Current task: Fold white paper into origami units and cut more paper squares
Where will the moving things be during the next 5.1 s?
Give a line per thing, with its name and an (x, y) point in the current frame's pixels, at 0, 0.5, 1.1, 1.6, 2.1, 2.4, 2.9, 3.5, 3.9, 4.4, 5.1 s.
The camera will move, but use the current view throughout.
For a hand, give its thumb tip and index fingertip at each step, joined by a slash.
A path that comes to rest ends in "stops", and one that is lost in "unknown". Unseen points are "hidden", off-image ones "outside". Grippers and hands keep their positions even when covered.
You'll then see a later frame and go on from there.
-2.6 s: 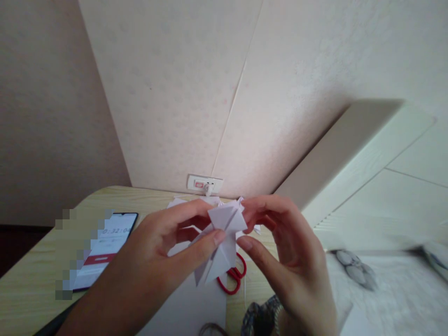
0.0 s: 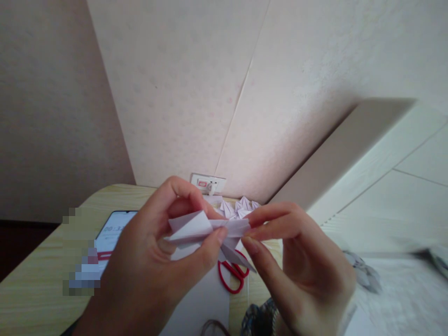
left hand: (229, 222)/(209, 223) (233, 229)/(225, 196) (231, 231)/(236, 205) (226, 229)/(236, 214) (230, 227)/(237, 203) (227, 225)/(236, 206) (226, 225)/(229, 203) (230, 227)/(230, 210) (230, 228)/(231, 210) (232, 233)/(236, 227) (226, 230)/(230, 241)
right hand: (245, 236)/(251, 249) (248, 231)/(254, 245) (248, 231)/(259, 250) (245, 232)/(258, 252) (246, 233)/(259, 249) (246, 230)/(254, 243) (242, 223)/(249, 240) (244, 224)/(250, 247) (233, 237)/(243, 249) (238, 231)/(248, 254) (236, 226)/(243, 249)

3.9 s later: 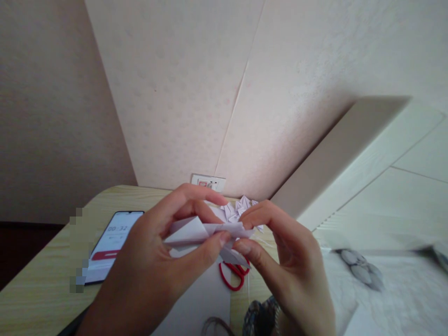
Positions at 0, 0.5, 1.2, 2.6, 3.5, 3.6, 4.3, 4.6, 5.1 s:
partly folded white origami paper: (214, 235) (213, 236) (217, 235) (215, 243) (218, 251) (217, 245) (214, 239) (215, 243) (217, 230)
left hand: (227, 226)/(227, 207) (229, 230)/(233, 224) (225, 228)/(228, 238) (236, 243)/(233, 228) (242, 247)/(233, 233) (240, 242)/(231, 229) (239, 218)/(236, 203) (230, 231)/(232, 221) (224, 229)/(218, 223)
right hand: (230, 233)/(240, 244) (235, 228)/(244, 250) (234, 223)/(240, 245) (238, 225)/(236, 238) (249, 230)/(243, 252) (253, 228)/(241, 249) (242, 217)/(246, 232) (243, 218)/(247, 234) (247, 215)/(247, 229)

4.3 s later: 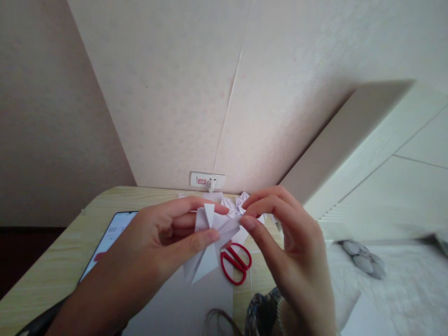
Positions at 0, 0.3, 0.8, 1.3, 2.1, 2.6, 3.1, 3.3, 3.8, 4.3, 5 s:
partly folded white origami paper: (211, 236) (211, 240) (214, 227) (218, 226) (217, 227) (214, 229) (215, 223) (217, 227) (222, 235) (219, 225) (210, 236)
left hand: (235, 213)/(233, 198) (227, 227)/(229, 217) (221, 226)/(214, 220) (222, 222)/(211, 225) (219, 223)/(218, 227) (216, 224)/(210, 224) (218, 224)/(211, 227) (223, 227)/(215, 226) (229, 232)/(222, 246) (223, 220)/(217, 224) (218, 235)/(217, 243)
right hand: (239, 213)/(243, 227) (240, 213)/(244, 229) (244, 210)/(244, 225) (223, 227)/(232, 229) (228, 219)/(236, 233) (231, 220)/(238, 241) (223, 221)/(234, 243) (225, 221)/(235, 243) (225, 223)/(235, 236) (224, 226)/(233, 234) (222, 226)/(230, 238)

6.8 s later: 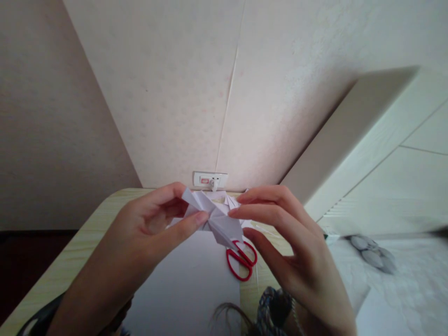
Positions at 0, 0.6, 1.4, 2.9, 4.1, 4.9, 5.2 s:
partly folded white origami paper: (213, 218) (218, 220) (220, 222) (223, 227) (222, 230) (200, 202) (206, 208)
left hand: (212, 212)/(210, 214) (220, 214)/(214, 215) (224, 220)/(205, 227) (220, 224)/(207, 236) (224, 225)/(205, 240) (200, 195)/(184, 202) (211, 202)/(208, 193)
right hand: (248, 227)/(229, 219) (249, 233)/(239, 228) (239, 221)/(241, 229) (240, 218)/(244, 230) (233, 213)/(235, 231) (229, 217)/(236, 207) (226, 213)/(227, 220)

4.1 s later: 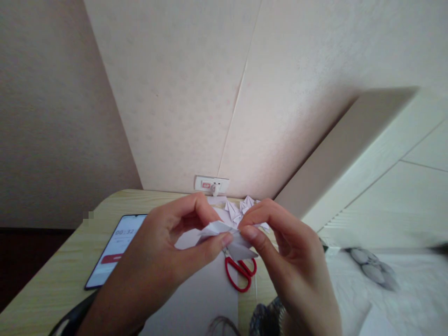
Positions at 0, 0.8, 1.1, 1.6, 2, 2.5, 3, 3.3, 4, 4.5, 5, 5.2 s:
partly folded white origami paper: (228, 238) (207, 208) (212, 215) (223, 237) (224, 249) (224, 242) (226, 249) (227, 250) (224, 230) (225, 227) (224, 232) (223, 230)
left hand: (230, 233)/(211, 248) (207, 202)/(192, 207) (218, 209)/(214, 200) (235, 239)/(231, 221) (236, 250)/(237, 238) (238, 241)/(231, 223) (238, 249)/(236, 221) (242, 250)/(237, 227) (236, 229)/(225, 214) (236, 229)/(229, 217) (233, 242)/(229, 217) (231, 233)/(228, 215)
right hand: (239, 221)/(242, 240) (237, 225)/(244, 216) (233, 221)/(234, 229) (242, 223)/(239, 234) (251, 233)/(249, 257) (237, 230)/(236, 239) (240, 231)/(240, 249) (237, 235)/(240, 250) (241, 217)/(242, 233) (245, 216)/(246, 226) (244, 212)/(245, 226) (242, 212)/(242, 220)

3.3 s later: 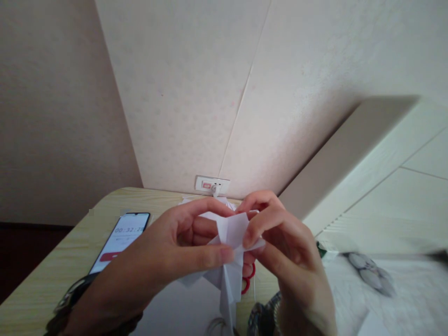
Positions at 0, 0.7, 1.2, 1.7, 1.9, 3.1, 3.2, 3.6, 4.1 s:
partly folded white origami paper: (231, 250) (227, 231) (228, 227) (227, 233) (226, 231) (231, 230) (231, 226) (237, 244) (236, 236)
left hand: (246, 251)/(241, 228) (239, 230)/(228, 215) (238, 230)/(232, 217) (235, 242)/(232, 218) (234, 234)/(231, 216) (233, 227)/(233, 230) (231, 225)/(233, 228) (240, 246)/(235, 233) (234, 238)/(229, 232)
right hand: (240, 236)/(244, 250) (244, 219)/(245, 234) (248, 217)/(249, 227) (247, 213)/(248, 227) (245, 213)/(245, 221) (250, 215)/(245, 236) (237, 223)/(238, 224) (248, 219)/(244, 242) (237, 232)/(243, 244)

